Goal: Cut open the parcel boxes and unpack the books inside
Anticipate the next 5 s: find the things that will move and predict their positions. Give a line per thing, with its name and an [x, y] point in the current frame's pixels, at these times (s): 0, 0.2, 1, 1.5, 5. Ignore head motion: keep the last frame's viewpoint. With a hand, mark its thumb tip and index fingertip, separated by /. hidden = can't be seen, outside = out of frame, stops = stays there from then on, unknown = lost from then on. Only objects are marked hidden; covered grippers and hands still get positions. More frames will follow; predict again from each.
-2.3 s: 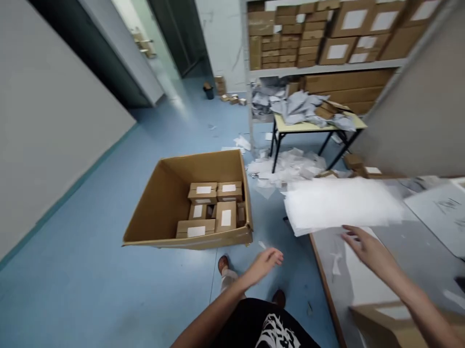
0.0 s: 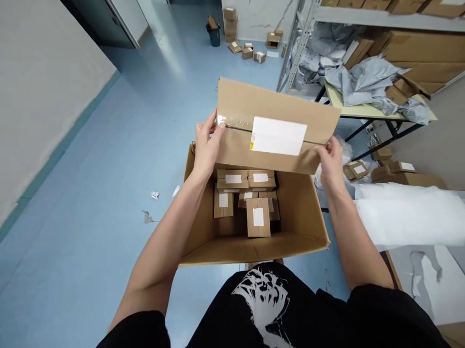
long taped cardboard parcel: [275, 130] [364, 138] outside outside outside
left hand: [223, 124]/[221, 111] [274, 131]/[269, 108] outside outside outside

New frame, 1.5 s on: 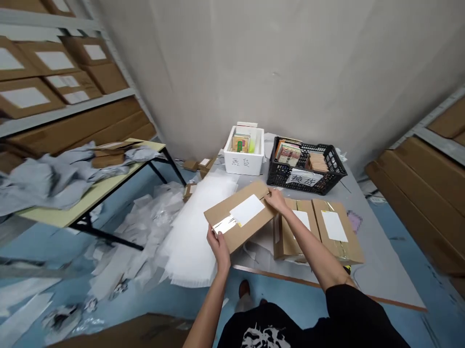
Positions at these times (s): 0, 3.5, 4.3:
long taped cardboard parcel: [242, 215] [250, 183] [251, 200]
left hand: [218, 231]/[209, 224] [224, 185]/[227, 186] [225, 217]/[230, 213]
right hand: [265, 195]/[266, 190] [258, 170]/[254, 165] [278, 187]/[271, 196]

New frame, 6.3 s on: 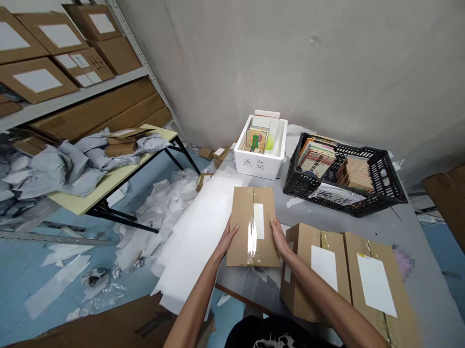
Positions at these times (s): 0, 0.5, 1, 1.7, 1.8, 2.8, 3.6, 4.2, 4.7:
small taped cardboard parcel: [317, 273] [317, 273] [317, 273] [313, 270] [313, 269] [315, 247] [308, 243] [308, 234] [295, 241]
long taped cardboard parcel: [253, 227] [258, 238] [234, 237] [235, 231] stops
left hand: [238, 226]/[236, 214] [224, 271]/[224, 242] [216, 232]/[218, 218] [306, 264]/[290, 237] [308, 261]/[291, 240] [295, 263]/[284, 238] [342, 204]/[333, 203] [362, 264]/[363, 235] [264, 237]/[272, 222]
right hand: [273, 218]/[271, 214] [277, 278]/[292, 257] [249, 243]/[263, 231] [321, 263]/[333, 250] [324, 268]/[336, 255] [372, 281]/[348, 259] [337, 234]/[328, 234] [353, 231]/[339, 225] [329, 267]/[331, 242]

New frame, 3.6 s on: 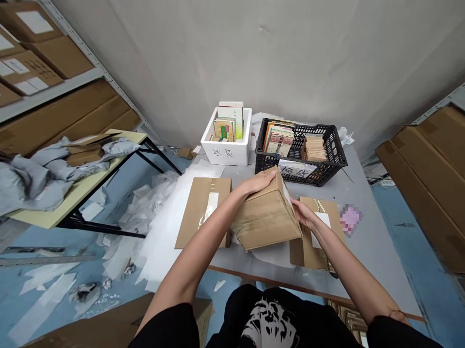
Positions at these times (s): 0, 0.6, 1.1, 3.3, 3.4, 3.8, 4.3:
small taped cardboard parcel: [266, 211] [262, 204] [251, 211] [265, 212] [265, 212] [253, 214] [247, 211]
left hand: [277, 170]/[278, 172] [288, 211]/[288, 189] [218, 208]/[229, 197] [240, 226]/[239, 209] [241, 226]/[238, 209] [244, 210]/[237, 199] [265, 227]/[258, 211]
right hand: [286, 198]/[281, 200] [295, 192]/[289, 191] [268, 220]/[271, 201] [287, 220]/[280, 210] [288, 222]/[280, 212] [271, 203]/[262, 202] [261, 205]/[258, 202]

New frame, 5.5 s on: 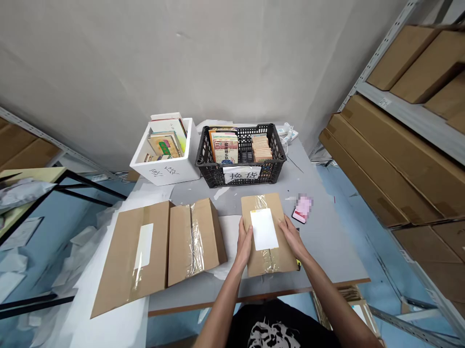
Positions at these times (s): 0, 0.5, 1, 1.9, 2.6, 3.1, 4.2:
small taped cardboard parcel: [267, 233] [273, 225] [280, 216] [274, 227] [267, 218] [278, 223] [273, 234]

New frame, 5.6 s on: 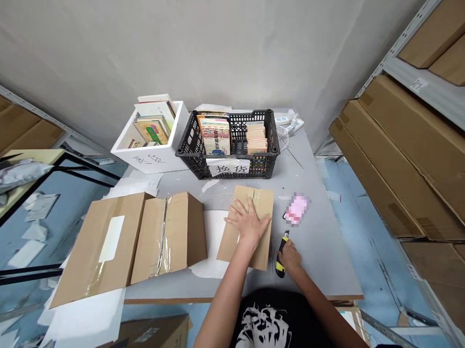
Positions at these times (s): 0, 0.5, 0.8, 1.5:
small taped cardboard parcel: [246, 227] [246, 228] [246, 229] [255, 245]
black and yellow utility knife: [282, 255] [303, 233] [287, 188] [324, 224]
left hand: [270, 214]/[247, 198] [268, 220]/[251, 202] [269, 223]/[253, 204] [264, 232]/[252, 213]
right hand: [280, 251]/[285, 246] [295, 228]/[298, 225] [281, 193]/[281, 185] [310, 229]/[307, 223]

